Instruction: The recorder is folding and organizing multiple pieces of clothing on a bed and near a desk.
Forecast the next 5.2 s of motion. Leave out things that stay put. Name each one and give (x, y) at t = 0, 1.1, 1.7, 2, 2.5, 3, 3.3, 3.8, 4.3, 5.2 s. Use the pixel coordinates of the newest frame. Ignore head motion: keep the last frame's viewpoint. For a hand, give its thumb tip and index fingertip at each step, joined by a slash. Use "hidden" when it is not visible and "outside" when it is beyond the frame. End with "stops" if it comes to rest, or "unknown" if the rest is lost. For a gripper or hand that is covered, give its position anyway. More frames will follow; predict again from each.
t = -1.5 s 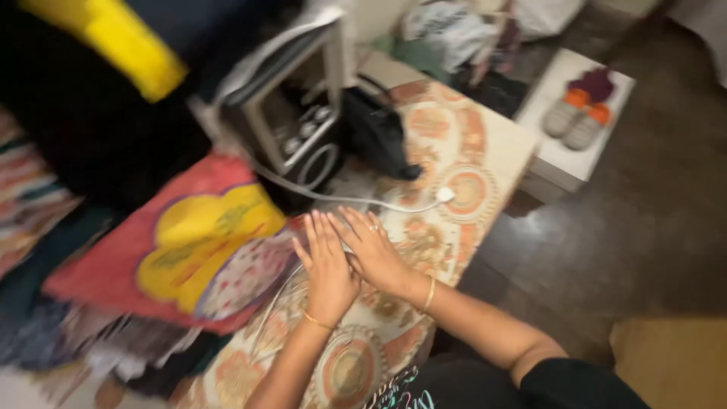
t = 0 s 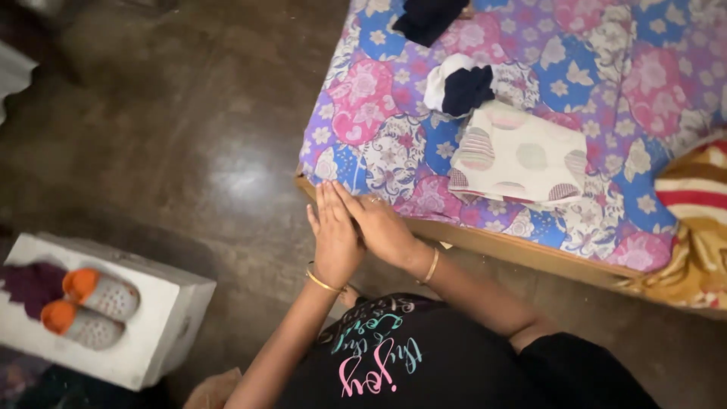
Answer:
small navy blue cloth: (467, 89) (473, 76) (464, 52) (420, 62) (464, 63) (461, 73) (465, 79) (444, 67) (523, 85) outside
folded white garment: (444, 78) (444, 78) (438, 74) (401, 97) (394, 96) (394, 96) (394, 96) (405, 128) (424, 139) (446, 393)
black garment: (429, 17) (429, 17) (429, 17) (429, 17) (429, 17) (429, 32) (417, 71) (390, 111) (467, 119) outside
left hand: (354, 230)/(330, 185) (421, 145)/(420, 107) (404, 84)/(402, 109) (394, 111)/(389, 115) (408, 51)/(400, 33) (426, 46)/(419, 37) (407, 63)/(405, 62) (387, 112)/(373, 118) (457, 123)/(461, 129) outside
right hand: (352, 219)/(336, 181) (437, 127)/(439, 97) (450, 100)/(443, 78) (406, 119)/(399, 93) (451, 105)/(442, 91) (443, 119)/(435, 103) (446, 119)/(434, 108) (439, 97)/(439, 90) (503, 121)/(511, 113) outside

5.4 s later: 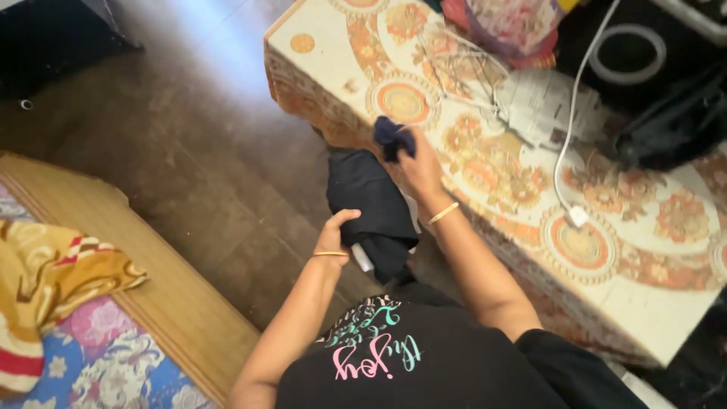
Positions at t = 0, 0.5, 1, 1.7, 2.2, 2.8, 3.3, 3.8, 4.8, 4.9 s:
small navy blue cloth: (393, 137) (437, 59) hidden hidden hidden hidden hidden hidden hidden hidden
folded white garment: (362, 257) (247, 125) (125, 89) outside hidden hidden hidden hidden hidden hidden
black garment: (371, 209) (287, 120) (152, 83) outside outside outside outside outside outside outside
left hand: (355, 213)/(363, 207) (293, 134)/(290, 122) (152, 96)/(159, 89) outside outside outside outside outside outside outside
right hand: (402, 149)/(405, 128) (296, 75)/(286, 91) (145, 47)/(151, 85) outside outside outside outside outside outside outside

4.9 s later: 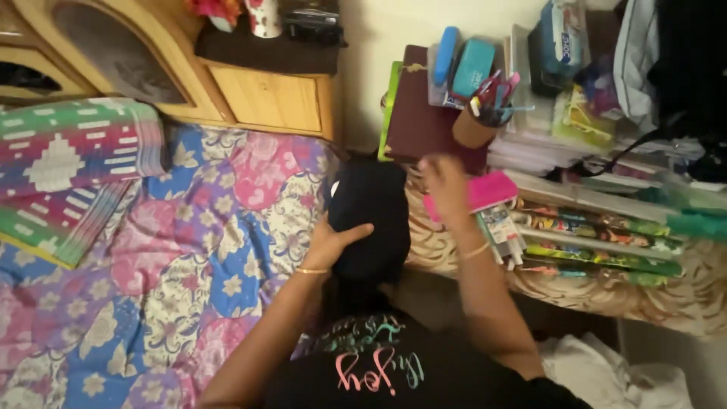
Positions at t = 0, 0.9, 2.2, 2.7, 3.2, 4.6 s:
folded white garment: hidden hidden (311, 208) (311, 208) (311, 208) (291, 234)
black garment: (369, 222) (337, 183) (269, 202) (268, 200) (268, 200) (258, 241)
red-handled scissors: (488, 93) (502, 38) (323, 115) (324, 104) (355, 120) (446, 134)
wooden drop-down cabinet door: (268, 100) (268, 100) (268, 100) (267, 98) (266, 134) (279, 152)
left hand: (369, 228)/(358, 204) (334, 184)/(321, 174) (302, 166)/(310, 178) (304, 173)/(314, 179) (305, 176)/(311, 184) (252, 247)/(247, 260)
right hand: (423, 166)/(426, 164) (503, 44)/(509, 36) (321, 120)/(327, 120) (329, 105)/(335, 111) (344, 124)/(348, 127) (341, 150)/(346, 136)

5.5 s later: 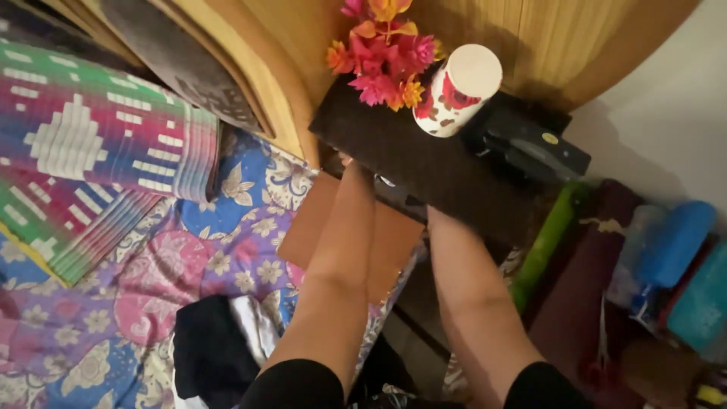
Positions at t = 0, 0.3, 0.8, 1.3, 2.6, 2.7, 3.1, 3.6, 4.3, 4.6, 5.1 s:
bundle of assorted clothes: hidden hidden (291, 269) (174, 288) (162, 294) stops
beige garment: hidden hidden (329, 259) (245, 270) (248, 274) (248, 274) (248, 274) (248, 274) (187, 333) (201, 396) (245, 362)
bunch of white and cream bras: hidden hidden (390, 186) (390, 186) (376, 178) (355, 197) (225, 232) (231, 225) stops
black garment: hidden hidden (359, 231) hidden hidden hidden (245, 302) stops
left hand: (360, 125)/(336, 146) (356, 141)/(333, 152) (266, 279)/(255, 279) (188, 306)/(120, 335) (218, 261)/(214, 265) (259, 315)/(251, 303) outside/(263, 408) (265, 368)/(247, 340) (175, 378)/(97, 357) (219, 407)/(220, 368) (206, 337)/(213, 331)
right hand: (442, 138)/(436, 136) (430, 144)/(426, 142) (325, 279)/(322, 264) (285, 286)/(289, 263) (406, 179)/(410, 164) (389, 186)/(390, 171) (279, 225)/(277, 196) (294, 287)/(301, 256) (177, 302)/(154, 282) outside (253, 323)/(250, 315)

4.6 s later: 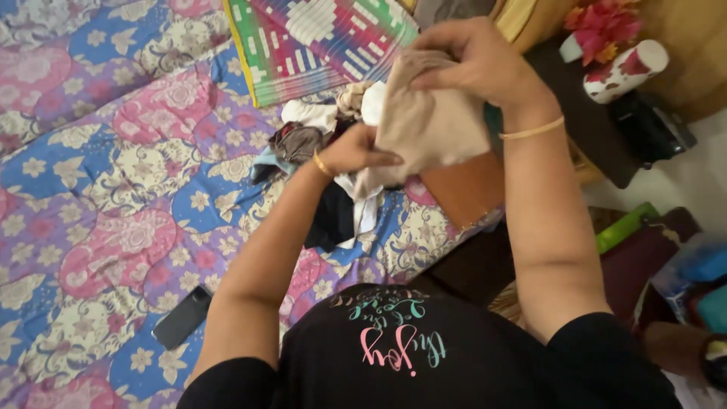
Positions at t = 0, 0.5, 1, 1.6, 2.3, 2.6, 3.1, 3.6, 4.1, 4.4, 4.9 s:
beige garment: (426, 123) (377, 182) (389, 209) (382, 225) (412, 198) (506, 144) (487, 117) (507, 102) stops
black garment: (387, 151) (387, 151) (387, 151) (387, 151) (387, 151) (387, 151) (387, 151) (387, 139) (353, 193) (348, 183) (366, 187)
left hand: (395, 163)/(397, 148) (357, 154)/(357, 158) (369, 247)/(358, 240) (353, 235)/(347, 226) (419, 224)/(423, 192) (463, 198)/(471, 170) (463, 205)/(465, 184) (416, 230)/(417, 223) (328, 185)/(352, 188) (336, 188)/(353, 178) (340, 240)/(329, 173)
right hand: (420, 83)/(408, 56) (403, 153)/(396, 154) (419, 240)/(413, 234) (383, 248)/(367, 231) (423, 211)/(422, 195) (511, 161)/(516, 155) (502, 108)/(507, 106) (390, 176)/(397, 158) (369, 258)/(352, 245) (405, 184)/(384, 194) (428, 120)/(413, 101)

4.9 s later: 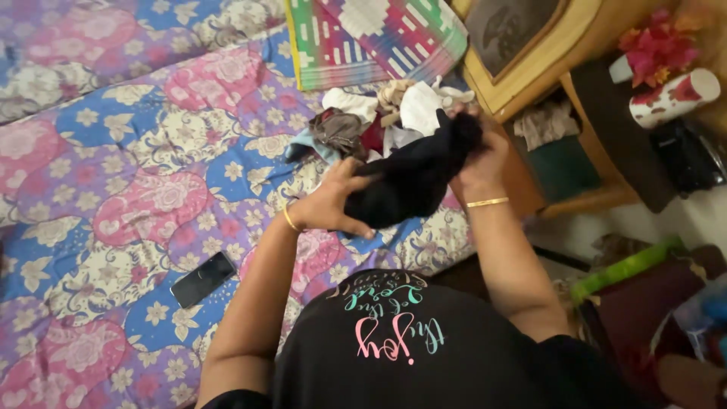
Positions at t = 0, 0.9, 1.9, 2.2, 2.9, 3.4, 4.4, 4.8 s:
black garment: (411, 176) (371, 173) (408, 124) (387, 185) (408, 153) (418, 165) (507, 171) (529, 163)
left hand: (368, 230)/(367, 163) (346, 121)/(360, 110) (378, 123)/(385, 126) (375, 180)/(377, 162) (389, 165)/(381, 116) (384, 162)/(388, 131) (470, 175)/(473, 145) (497, 190)/(492, 150)
right hand: (473, 124)/(460, 104) (411, 151)/(407, 113) (463, 63)/(447, 46) (414, 167)/(405, 147) (459, 133)/(450, 102) (444, 175)/(438, 152) (525, 180)/(522, 167) (523, 175)/(505, 171)

